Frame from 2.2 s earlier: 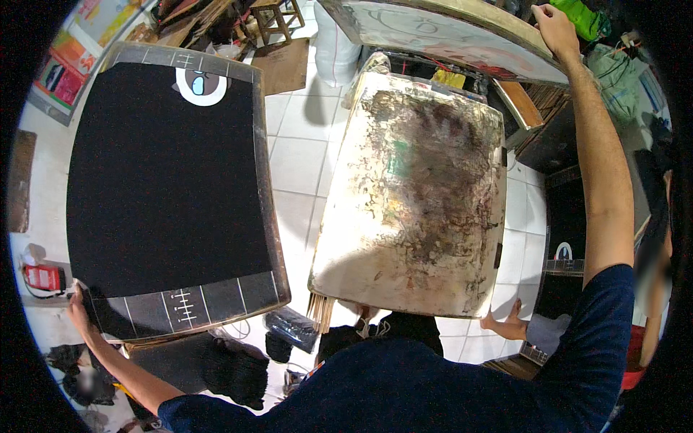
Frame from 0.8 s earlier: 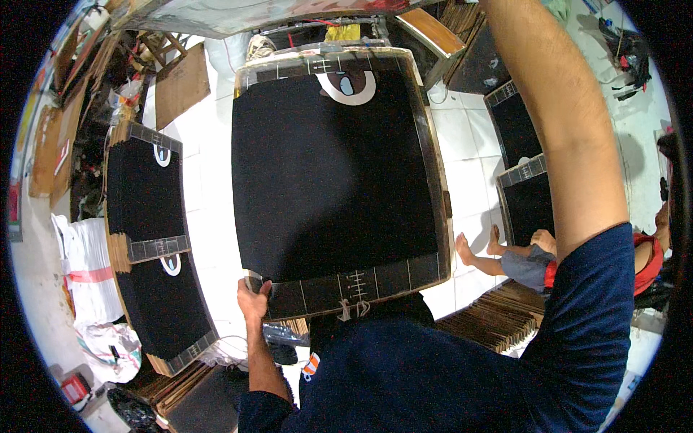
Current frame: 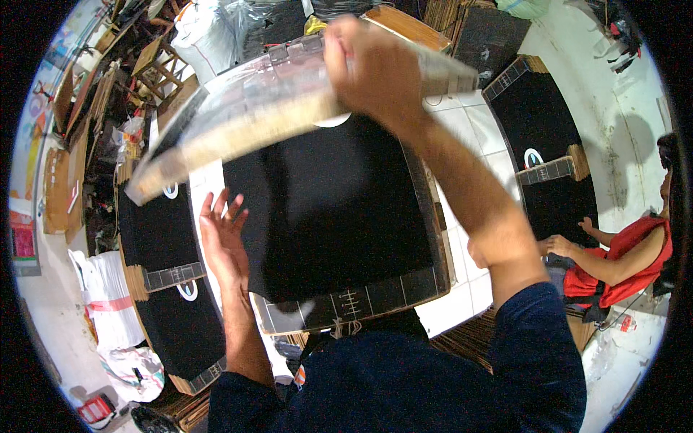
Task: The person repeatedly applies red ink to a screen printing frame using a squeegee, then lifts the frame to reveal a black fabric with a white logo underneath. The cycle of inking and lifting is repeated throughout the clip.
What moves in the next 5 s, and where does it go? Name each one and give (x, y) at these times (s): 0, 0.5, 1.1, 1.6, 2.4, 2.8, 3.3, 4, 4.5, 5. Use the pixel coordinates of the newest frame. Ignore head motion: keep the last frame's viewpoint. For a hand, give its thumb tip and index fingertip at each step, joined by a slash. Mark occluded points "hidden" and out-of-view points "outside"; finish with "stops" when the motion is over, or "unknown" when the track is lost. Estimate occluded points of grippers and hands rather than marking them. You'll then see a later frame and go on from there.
wooden screen printing frame: (292, 97) (317, 155) (315, 155) (315, 155) (312, 152) (309, 151) (286, 63) (323, 11) (300, 16) (294, 29)
small squeegee: hidden (342, 59) (343, 61) (344, 64) (346, 68) (329, 51) stops
board with black printed fabric: hidden hidden hidden hidden hidden hidden hidden hidden (182, 291) (162, 303)
left hand: (207, 221)/(215, 200) (298, 237)/(284, 242) (318, 247)/(295, 224) (318, 247)/(296, 223) (308, 237)/(300, 218) (311, 230)/(300, 214) (191, 205)/(160, 206) (287, 315)/(284, 314) (161, 357)/(162, 358) (145, 414)/(145, 409)
right hand: (332, 47)/(340, 47) (356, 85)/(351, 62) (360, 81)/(352, 72) (362, 82)/(357, 76) (360, 82)/(351, 68) (358, 110)/(357, 91) outside outside outside outside

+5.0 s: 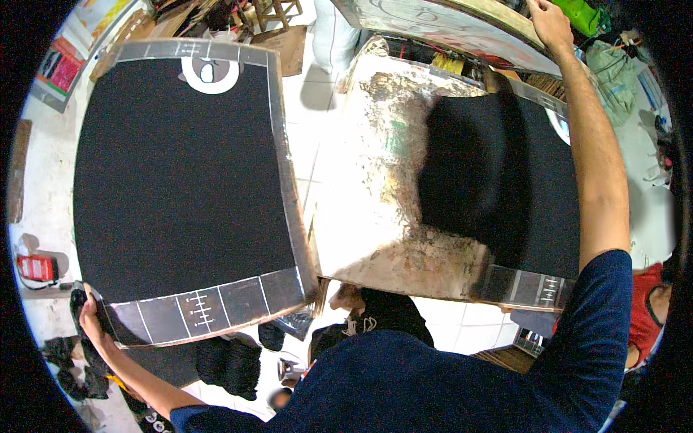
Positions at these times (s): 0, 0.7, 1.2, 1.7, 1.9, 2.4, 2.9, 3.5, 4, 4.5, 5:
wooden screen printing frame: (455, 30) (434, 27) (425, 25) (448, 32) (439, 96) (419, 134) (417, 136) (417, 136) (420, 134) (422, 133) (431, 122)
small squeegee: (502, 62) (502, 62) (502, 62) (502, 62) (502, 62) (475, 84) (473, 88) (474, 91) (481, 102) (477, 82) (499, 76)
board with black printed fabric: (189, 189) (395, 191) (412, 185) (418, 181) (438, 204) stops
left hand: (88, 299)/(91, 293) (295, 261)/(283, 260) (311, 249)/(290, 242) (317, 235)/(290, 217) (332, 145)/(326, 134) (383, 201)/(370, 186) (389, 212)/(388, 181) (390, 210)/(387, 181) (387, 199)/(390, 177) (389, 197)/(392, 175) (411, 181)/(399, 153)
right hand: outside/(538, 8) (530, 5)/(533, 11) outside (526, 14)/(525, 20) (504, 94)/(504, 99) (474, 100)/(480, 79) (478, 95)/(474, 83) (479, 100)/(477, 92) (478, 112)/(477, 100) (472, 93)/(471, 76) (469, 158)/(480, 144)

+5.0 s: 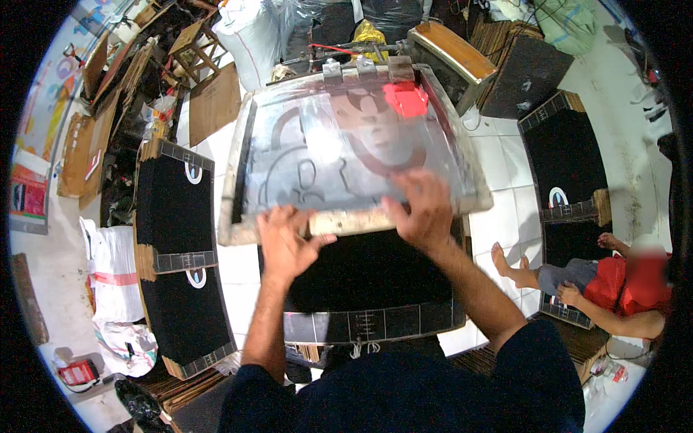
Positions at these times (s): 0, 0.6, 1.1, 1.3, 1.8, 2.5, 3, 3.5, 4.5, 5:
wooden screen printing frame: (349, 152) (325, 31) (346, 17) (343, 24) (317, 19) (309, 35) (294, 33) (300, 30) (350, 161) (350, 161)
small squeegee: (400, 69) hidden hidden hidden hidden hidden hidden hidden (397, 77) (394, 83)
board with black printed fabric: hidden hidden (281, 298) (223, 277) (142, 295) (345, 227) (351, 221) (358, 218) (361, 267) (361, 267)
left hand: (333, 240)/(312, 214) (292, 317)/(289, 320) (280, 318)/(283, 321) (206, 308)/(209, 314) (130, 410)/(142, 416) (288, 318)/(273, 319) (287, 314)/(265, 314) (289, 307)/(265, 306) (327, 252)/(301, 241) (336, 258)/(311, 230)
right hand: (392, 191)/(401, 168) outside outside outside outside outside outside outside (405, 91)/(404, 66) (401, 84)/(395, 71)

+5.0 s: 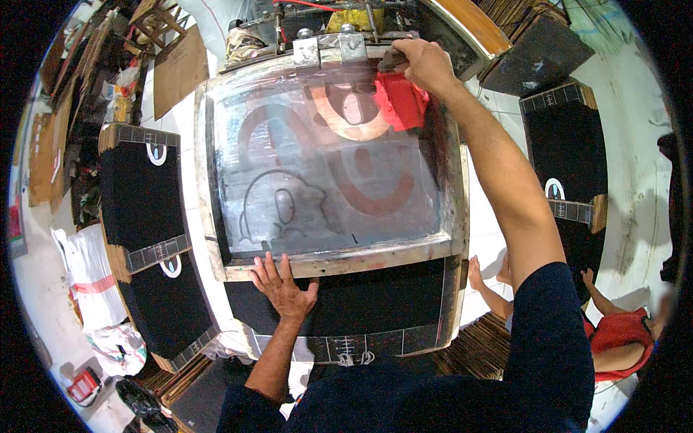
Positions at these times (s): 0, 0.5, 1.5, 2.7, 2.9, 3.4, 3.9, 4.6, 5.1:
wooden screen printing frame: (328, 165) (328, 165) (325, 162) (300, 155) (287, 118) outside outside outside outside
small squeegee: (392, 61) (397, 66) (409, 109) (390, 58) hidden hidden hidden hidden hidden
board with black printed fabric: hidden hidden hidden hidden hidden (260, 261) (253, 258) (115, 393) (236, 319)
left hand: (314, 275)/(284, 253) (315, 276)/(285, 253) (307, 270)/(289, 254) (308, 285)/(272, 253) (215, 253)/(155, 244) (291, 314)/(296, 309) (276, 312)/(276, 308) (139, 431)/(147, 431) (220, 354)/(226, 356)
right hand: (402, 67)/(396, 48) (414, 72)/(400, 53) (425, 115)/(417, 99) (397, 238)/(405, 216) (496, 121)/(524, 62) unknown

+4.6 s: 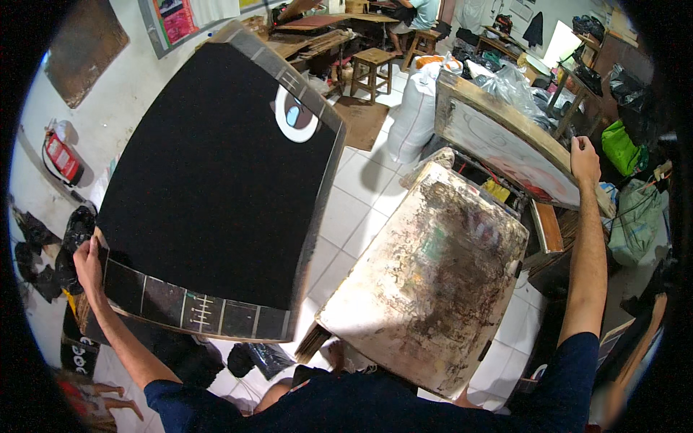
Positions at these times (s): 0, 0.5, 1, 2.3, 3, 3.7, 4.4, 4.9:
wooden screen printing frame: (514, 141) (511, 156) (507, 159) (499, 191) (453, 247) stops
small squeegee: hidden hidden hidden hidden (509, 219) (502, 236) (500, 244) (502, 237)
board with black printed fabric: (217, 189) (374, 267) (435, 292) (460, 298) stops
left hand: (96, 236)/(98, 249) (258, 299)/(257, 306) (323, 316)/(304, 305) (366, 274)/(350, 251) (410, 298)/(402, 272) (405, 305)/(404, 274) (404, 297)/(407, 272) (410, 293)/(412, 274)
right hand: (574, 137)/(577, 141) (568, 150)/(572, 151) (569, 151)/(570, 155) (551, 185)/(552, 186) (511, 229)/(517, 214) (506, 241)/(506, 230) (502, 254)/(505, 245) (504, 240)/(506, 230)

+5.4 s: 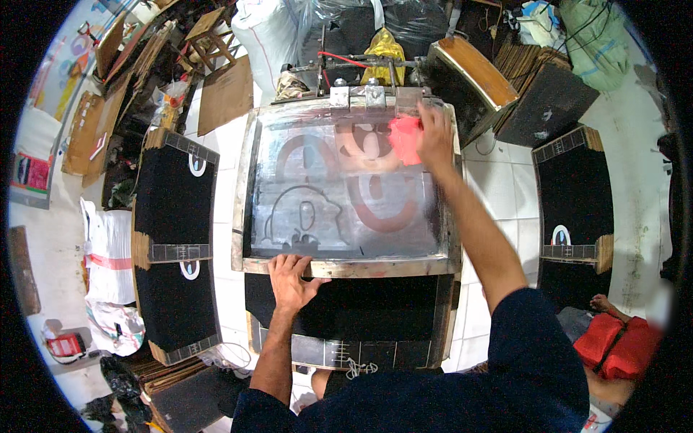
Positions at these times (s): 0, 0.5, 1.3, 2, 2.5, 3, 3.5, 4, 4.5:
wooden screen printing frame: (346, 186) (328, 154) (368, 45) (352, 56) (340, 32) (344, 33) (346, 34) (331, 32) (320, 36)
small squeegee: (408, 101) (384, 87) hidden hidden hidden hidden hidden hidden hidden
board with black printed fabric: hidden hidden (293, 329) (217, 305) (127, 312) (247, 267) (273, 252) (344, 245) (348, 250)
left hand: (324, 279)/(309, 260) (286, 247)/(241, 216) (284, 335)/(283, 333) (172, 279)/(174, 287) (100, 411)/(98, 402) (175, 354)/(182, 353) (202, 326)/(209, 332) (267, 328)/(261, 333) (264, 328)/(252, 330)
right hand: (414, 133)/(419, 108) (406, 185)/(426, 163) (450, 8)/(462, 13) (436, 13)/(450, 19) outside outside outside outside outside

